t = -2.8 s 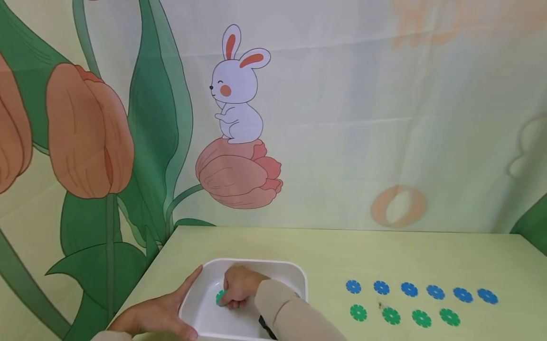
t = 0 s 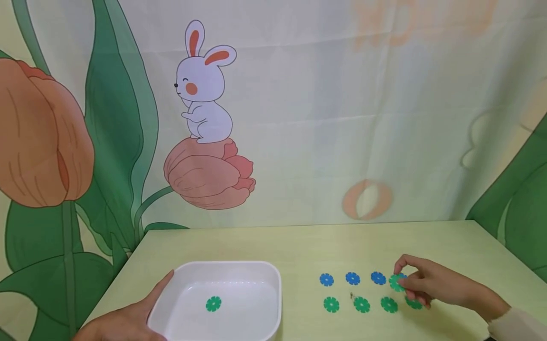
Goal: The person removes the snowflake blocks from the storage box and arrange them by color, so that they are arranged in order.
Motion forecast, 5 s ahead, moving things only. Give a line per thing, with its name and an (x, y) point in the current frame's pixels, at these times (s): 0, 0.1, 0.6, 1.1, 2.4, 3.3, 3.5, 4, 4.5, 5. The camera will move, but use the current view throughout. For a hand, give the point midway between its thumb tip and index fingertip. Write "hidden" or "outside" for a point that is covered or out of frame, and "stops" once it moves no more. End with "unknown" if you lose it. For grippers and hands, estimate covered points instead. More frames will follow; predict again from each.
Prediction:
green snowflake block: (398, 282) (404, 285) (437, 300) (437, 299) hidden (435, 299) stops
right hand: (387, 270) (394, 274) (423, 286) (424, 286) (316, 242) (228, 261) (214, 270) (206, 281) (216, 293) (220, 298)

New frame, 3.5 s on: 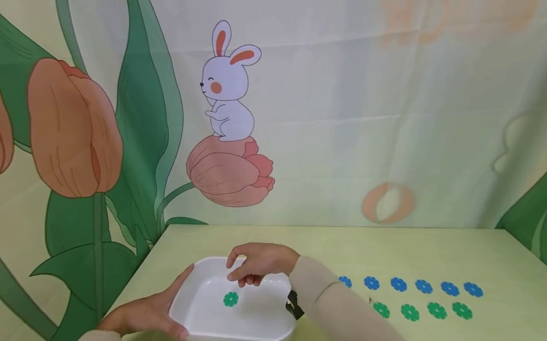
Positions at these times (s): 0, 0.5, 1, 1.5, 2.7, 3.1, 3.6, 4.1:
green snowflake block: (231, 299) (231, 299) (231, 299) (232, 302) (264, 273) (297, 268) (340, 272) hidden
right hand: (233, 267) (225, 277) (233, 289) (237, 294) (266, 263) (297, 260) (337, 261) unknown

